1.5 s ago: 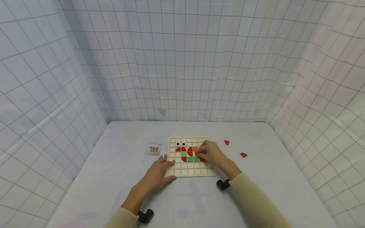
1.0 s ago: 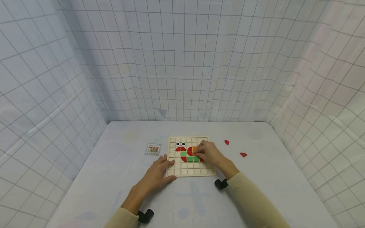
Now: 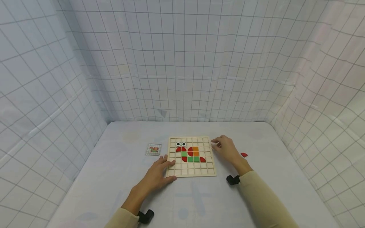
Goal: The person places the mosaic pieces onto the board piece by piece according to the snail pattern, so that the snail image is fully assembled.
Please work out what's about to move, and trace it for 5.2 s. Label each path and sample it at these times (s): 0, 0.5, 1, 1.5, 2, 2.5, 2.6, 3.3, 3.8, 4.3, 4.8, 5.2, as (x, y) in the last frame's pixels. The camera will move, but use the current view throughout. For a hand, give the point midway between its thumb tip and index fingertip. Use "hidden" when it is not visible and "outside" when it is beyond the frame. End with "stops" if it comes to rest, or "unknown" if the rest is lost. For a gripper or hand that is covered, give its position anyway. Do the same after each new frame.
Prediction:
red quarter-circle mosaic tile: (227, 142) (227, 142) (226, 142) (225, 141) (222, 145) (212, 144) (209, 144) (202, 146) (201, 148) stops
right hand: (206, 144) (218, 141) (219, 144) (219, 142) (216, 145) (205, 145) (203, 145) (195, 145) (194, 147) (195, 149) (203, 149) (219, 149)

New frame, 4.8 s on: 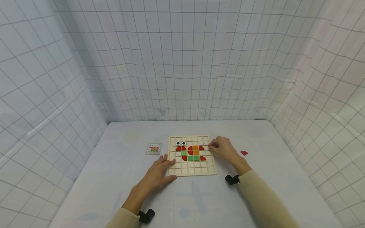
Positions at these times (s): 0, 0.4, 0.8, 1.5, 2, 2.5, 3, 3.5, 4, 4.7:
red quarter-circle mosaic tile: (244, 153) (244, 153) (243, 152) (242, 152) (242, 152) (237, 152) (230, 153) (219, 152) (208, 151) (204, 153)
right hand: (203, 148) (219, 148) (232, 150) (238, 153) (237, 153) (231, 153) (224, 153) (214, 153) (202, 152) (198, 153)

